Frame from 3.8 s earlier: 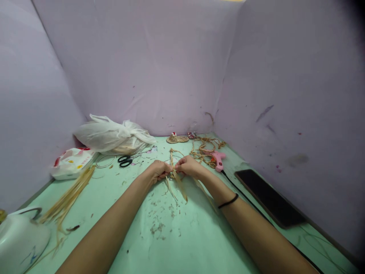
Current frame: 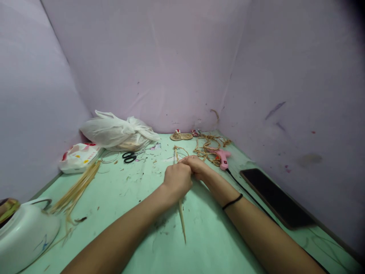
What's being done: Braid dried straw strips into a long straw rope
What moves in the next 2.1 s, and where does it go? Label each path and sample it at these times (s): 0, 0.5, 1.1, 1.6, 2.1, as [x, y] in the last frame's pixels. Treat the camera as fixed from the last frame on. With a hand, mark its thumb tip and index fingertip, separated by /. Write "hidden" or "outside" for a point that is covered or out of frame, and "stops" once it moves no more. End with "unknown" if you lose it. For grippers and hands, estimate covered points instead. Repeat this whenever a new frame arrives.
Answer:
braided straw rope with loose ends: hidden [182, 156] [177, 161] stops

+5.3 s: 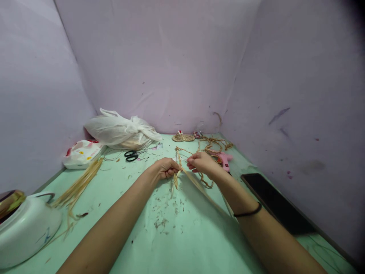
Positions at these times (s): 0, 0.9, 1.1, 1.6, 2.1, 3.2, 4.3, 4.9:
left hand: [181, 169]/[177, 169] [182, 177]/[182, 175] [180, 170]/[178, 173] unknown
right hand: [186, 163]/[187, 164] [183, 171]/[184, 171] [182, 170]/[182, 171] [182, 174]/[181, 174] [181, 176]/[182, 178] [216, 168]/[215, 168] [177, 172]/[179, 173] [180, 172]/[183, 173]

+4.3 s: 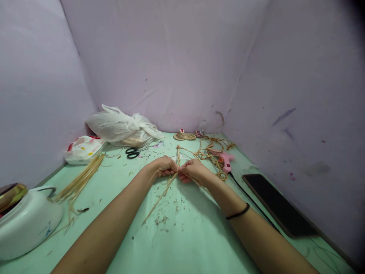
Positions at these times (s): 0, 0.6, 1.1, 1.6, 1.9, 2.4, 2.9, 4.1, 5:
braided straw rope with loose ends: [178, 169] [179, 168] [180, 157] [179, 167] [178, 167] [179, 168] stops
left hand: [177, 171]/[174, 172] [177, 172]/[177, 174] [186, 178]/[187, 175] [181, 170]/[182, 170] [178, 172]/[178, 172] [177, 172]/[177, 173] [179, 170]/[181, 170] [181, 162]/[181, 165] [182, 172]/[182, 172]
right hand: [178, 170]/[181, 171] [181, 171]/[184, 172] [183, 171]/[184, 170] [181, 168]/[182, 169] [182, 169]/[182, 171] [182, 169]/[185, 170] [182, 170]/[185, 170] [183, 170]/[184, 171] [186, 171]/[187, 172]

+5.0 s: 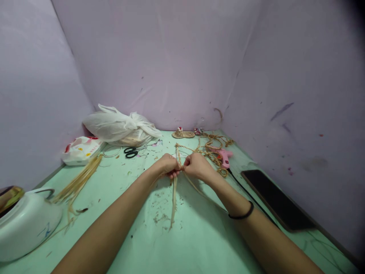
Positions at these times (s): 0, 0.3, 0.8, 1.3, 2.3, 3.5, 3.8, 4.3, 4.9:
right hand: [184, 169]/[185, 170] [178, 172]/[184, 173] [182, 167]/[186, 171] [181, 171]/[184, 171] [181, 171]/[183, 171] [183, 178]/[182, 181] [185, 166]/[185, 168] [181, 173]/[181, 175] [179, 174]/[180, 176]

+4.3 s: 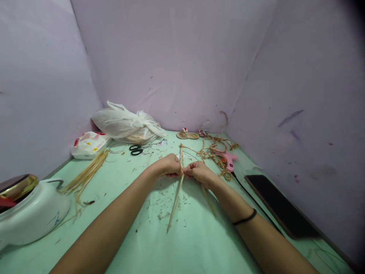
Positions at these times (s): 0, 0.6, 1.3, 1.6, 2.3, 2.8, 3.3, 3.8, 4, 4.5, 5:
dried straw strips: hidden hidden [107, 155] [118, 160] [151, 173] [152, 176] [162, 180] [160, 186] [160, 184] [179, 196] [192, 201]
left hand: [180, 175]/[181, 176] [104, 148]/[99, 146] [112, 148]/[104, 146] unknown

